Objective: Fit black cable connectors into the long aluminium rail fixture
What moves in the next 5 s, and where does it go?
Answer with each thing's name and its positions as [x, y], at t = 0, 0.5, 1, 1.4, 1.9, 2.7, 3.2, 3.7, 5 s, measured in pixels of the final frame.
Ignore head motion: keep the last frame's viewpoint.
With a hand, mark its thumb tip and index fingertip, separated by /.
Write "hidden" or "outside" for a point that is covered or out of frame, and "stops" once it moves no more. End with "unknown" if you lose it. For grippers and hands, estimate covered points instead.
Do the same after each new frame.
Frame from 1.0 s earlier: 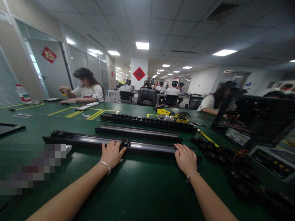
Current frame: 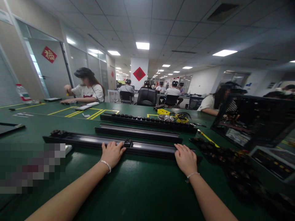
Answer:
black cable connector: [128, 143] [129, 144] [131, 144] [131, 144] [132, 144] [133, 144] [134, 144] stops
left hand: [125, 148]/[122, 146] [124, 148]/[123, 145] [125, 150]/[125, 145] [125, 150]/[125, 145] [124, 150]/[126, 145] [127, 152]/[128, 147] [127, 152]/[129, 147] [128, 151]/[129, 147] [132, 150]/[130, 149]

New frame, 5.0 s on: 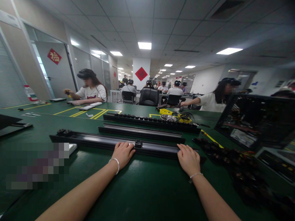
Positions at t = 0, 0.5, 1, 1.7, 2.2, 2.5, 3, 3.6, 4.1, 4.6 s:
left hand: [134, 149]/[133, 148] [134, 150]/[135, 147] [137, 150]/[135, 148] [139, 148]/[135, 149] [140, 148]/[136, 148] [140, 148]/[136, 149] [139, 145]/[137, 143] [141, 150]/[137, 148] stops

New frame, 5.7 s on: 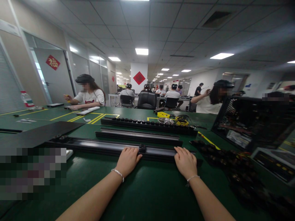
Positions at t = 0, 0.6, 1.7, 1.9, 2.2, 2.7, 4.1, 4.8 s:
black cable connector: [143, 149] [145, 148] [147, 149] [147, 149] [149, 149] [149, 149] [153, 149] [156, 150]
left hand: [141, 155]/[138, 154] [141, 156]/[140, 154] [141, 158]/[142, 152] stops
right hand: [178, 154]/[174, 148] [178, 154]/[175, 148] [165, 156]/[162, 148] [157, 159]/[153, 150] [154, 161]/[147, 150] [153, 163]/[145, 150] [155, 162]/[149, 152] [158, 160]/[151, 151]

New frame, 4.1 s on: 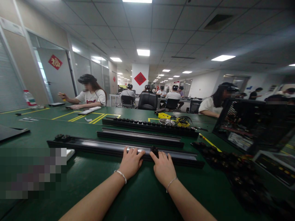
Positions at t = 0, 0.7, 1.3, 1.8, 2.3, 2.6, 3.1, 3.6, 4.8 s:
black cable connector: [154, 150] [158, 151] [159, 151] [159, 151] [160, 151] [161, 151] [161, 151] stops
right hand: [156, 163]/[150, 153] [159, 161]/[153, 152] [161, 160]/[154, 153] [161, 161]/[153, 153] [161, 161]/[154, 152] [161, 161]/[155, 153] [162, 161]/[156, 153] stops

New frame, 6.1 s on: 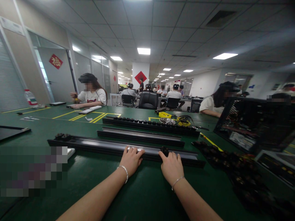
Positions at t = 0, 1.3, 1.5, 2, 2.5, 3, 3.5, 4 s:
black cable connector: [165, 151] [168, 150] [169, 150] [169, 151] [171, 150] [173, 151] [176, 150] [177, 150]
right hand: [165, 162]/[160, 152] [162, 159]/[165, 148] [166, 151]/[171, 144] [166, 151]/[171, 147] [169, 152]/[172, 145] [172, 152]/[175, 145] [174, 152]/[177, 144] [175, 153]/[178, 144]

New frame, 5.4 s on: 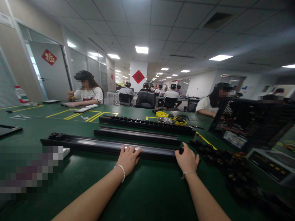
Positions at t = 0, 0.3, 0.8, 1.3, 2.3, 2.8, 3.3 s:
black cable connector: [181, 149] [182, 150] [186, 150] [189, 151] [196, 151] [200, 152] [209, 161]
right hand: [179, 151]/[183, 143] [181, 150]/[186, 144] [183, 150]/[190, 144] [186, 151]/[193, 144] [192, 151]/[198, 147] [198, 152]/[202, 149] [207, 162]/[210, 160]

